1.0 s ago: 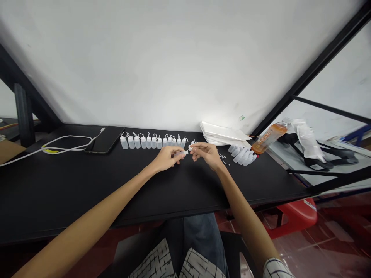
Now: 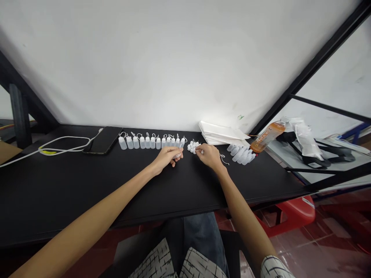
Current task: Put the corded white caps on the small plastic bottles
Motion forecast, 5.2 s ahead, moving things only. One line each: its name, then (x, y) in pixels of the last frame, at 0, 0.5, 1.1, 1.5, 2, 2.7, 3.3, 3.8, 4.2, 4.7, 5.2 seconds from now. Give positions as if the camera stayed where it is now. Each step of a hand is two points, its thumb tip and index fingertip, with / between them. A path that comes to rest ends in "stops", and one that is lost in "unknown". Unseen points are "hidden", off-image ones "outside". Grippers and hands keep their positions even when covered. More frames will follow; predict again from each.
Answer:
white nozzle cap: (197, 151) (191, 156) (181, 157) (181, 157) (180, 157) stops
right hand: (197, 151)/(195, 151) (193, 155)/(191, 157) (183, 157)/(183, 158) (183, 156)/(183, 157) (182, 156)/(182, 157) (179, 160)/(180, 159) (180, 160)/(179, 158) (180, 160)/(179, 157) (180, 154)/(184, 165) stops

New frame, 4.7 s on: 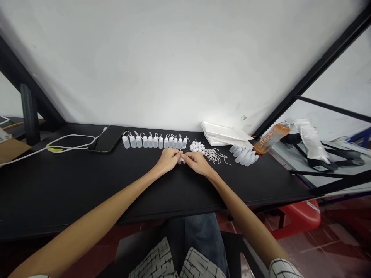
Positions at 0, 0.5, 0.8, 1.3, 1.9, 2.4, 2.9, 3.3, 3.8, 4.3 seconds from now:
small translucent plastic bottle: (180, 161) (179, 162) (180, 161) (180, 161) (180, 161) hidden hidden hidden hidden (170, 152)
left hand: (182, 152)/(181, 163) (182, 152)/(181, 162) (183, 151)/(181, 162) (183, 152)/(180, 162) (183, 152)/(181, 162) (176, 152)/(177, 158) (177, 154)/(173, 161) (176, 156)/(174, 161) (174, 154)/(172, 160) (175, 150)/(174, 156)
right hand: (181, 155)/(186, 165) (181, 155)/(186, 165) (182, 157)/(184, 161) (181, 159)/(184, 164) (181, 158)/(185, 164) (175, 156)/(184, 165) (183, 149)/(183, 151) (182, 154)/(182, 153) (176, 160)/(178, 158) (177, 154)/(181, 155)

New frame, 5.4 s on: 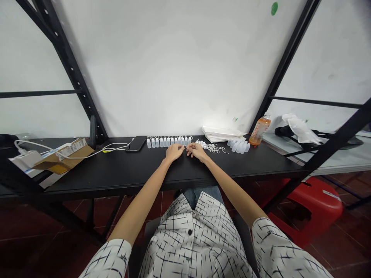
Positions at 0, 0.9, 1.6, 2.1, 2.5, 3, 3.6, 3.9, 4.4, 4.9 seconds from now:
small translucent plastic bottle: (180, 148) (181, 148) (181, 148) (182, 148) (182, 148) (170, 148) (160, 147) (155, 146) (148, 145) (149, 145)
white cord with ring and tip cover: (186, 148) (185, 148) (187, 147) (188, 146) (188, 145) (174, 145) (146, 141) stops
white nozzle cap: hidden (184, 147) (184, 147) (185, 147) (186, 146) (173, 147) (149, 142) stops
left hand: (183, 146)/(183, 151) (184, 147)/(184, 152) (184, 148)/(184, 152) (186, 150)/(183, 153) (185, 150)/(182, 152) (175, 151)/(170, 153) (153, 148)/(148, 148) stops

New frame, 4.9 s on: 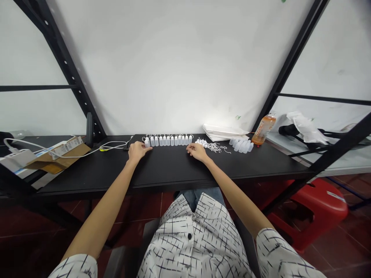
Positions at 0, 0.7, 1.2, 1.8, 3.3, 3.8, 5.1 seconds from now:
small translucent plastic bottle: hidden hidden hidden hidden (233, 140) (227, 128) (178, 148)
left hand: (151, 148)/(146, 147) (151, 148)/(145, 149) (155, 146)/(147, 152) (159, 150)/(152, 155) (161, 151)/(154, 156) (165, 152)/(158, 156) (179, 149)/(179, 148)
right hand: (189, 149)/(187, 151) (188, 150)/(187, 152) (188, 150)/(186, 152) (188, 150)/(186, 152) (232, 137)/(234, 137) (223, 129)/(223, 129) (211, 144)/(212, 145)

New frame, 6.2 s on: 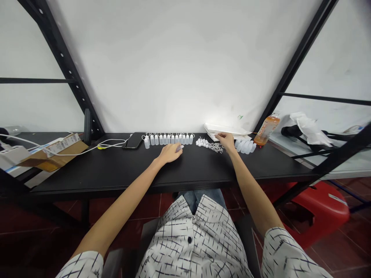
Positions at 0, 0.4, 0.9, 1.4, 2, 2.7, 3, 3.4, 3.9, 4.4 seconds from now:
white cord with ring and tip cover: (216, 136) (208, 135) (187, 146) stops
right hand: (216, 135)/(216, 136) (207, 136)/(206, 136) (188, 147)/(187, 147) (189, 149)/(186, 149) (187, 149)/(185, 151) (185, 151)/(184, 151) (186, 152)/(185, 151) (186, 149)/(185, 150) (185, 151)/(186, 153) (185, 149)/(186, 149)

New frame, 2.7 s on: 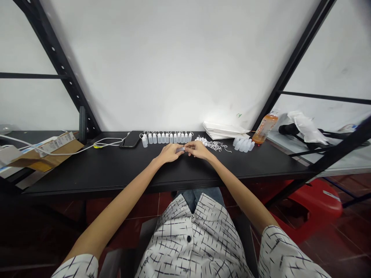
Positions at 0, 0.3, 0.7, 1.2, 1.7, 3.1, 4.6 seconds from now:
left hand: (183, 152)/(185, 148) (184, 150)/(186, 142) (184, 146)/(183, 144) (183, 145)/(179, 152) (184, 147)/(184, 149) stops

